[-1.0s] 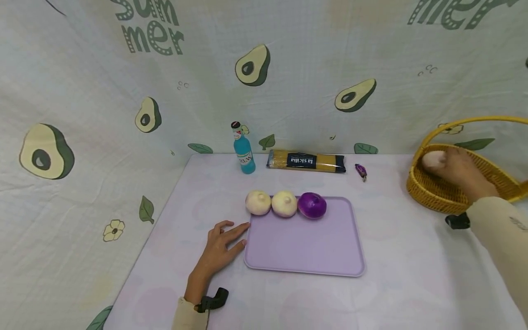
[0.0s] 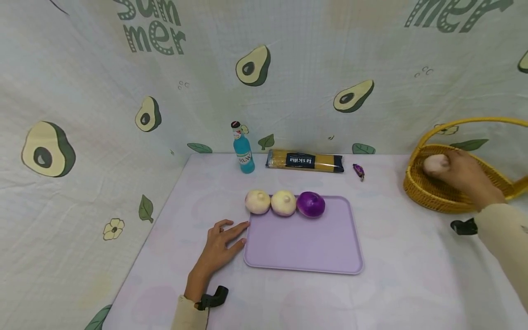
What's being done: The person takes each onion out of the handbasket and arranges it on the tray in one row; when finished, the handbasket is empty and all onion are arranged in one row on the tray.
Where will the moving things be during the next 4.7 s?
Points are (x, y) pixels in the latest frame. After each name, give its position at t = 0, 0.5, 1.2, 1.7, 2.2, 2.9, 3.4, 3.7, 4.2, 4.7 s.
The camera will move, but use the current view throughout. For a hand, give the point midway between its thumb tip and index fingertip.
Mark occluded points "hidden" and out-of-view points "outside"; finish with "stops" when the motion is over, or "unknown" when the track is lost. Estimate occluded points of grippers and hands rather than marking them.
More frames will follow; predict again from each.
white onion: (436, 166) (438, 168) (439, 170) (438, 169) (440, 172) (436, 174) (433, 174) (431, 175) (424, 176) (416, 179)
right hand: (446, 162) (448, 163) (449, 165) (449, 164) (450, 167) (448, 173) (443, 173) (442, 175) (433, 176) (424, 180)

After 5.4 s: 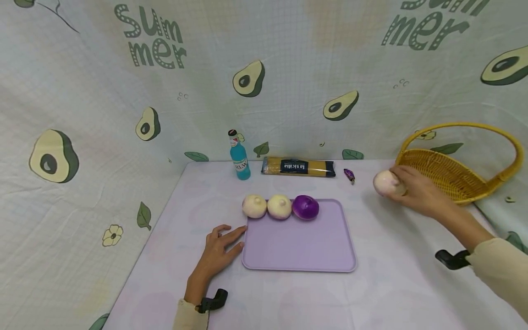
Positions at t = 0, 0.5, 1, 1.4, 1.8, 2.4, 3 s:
white onion: (386, 183) (378, 187) (370, 191) (361, 193) (354, 196) (343, 199) (336, 203)
right hand: (394, 184) (384, 188) (375, 192) (366, 195) (359, 197) (348, 200) (339, 203)

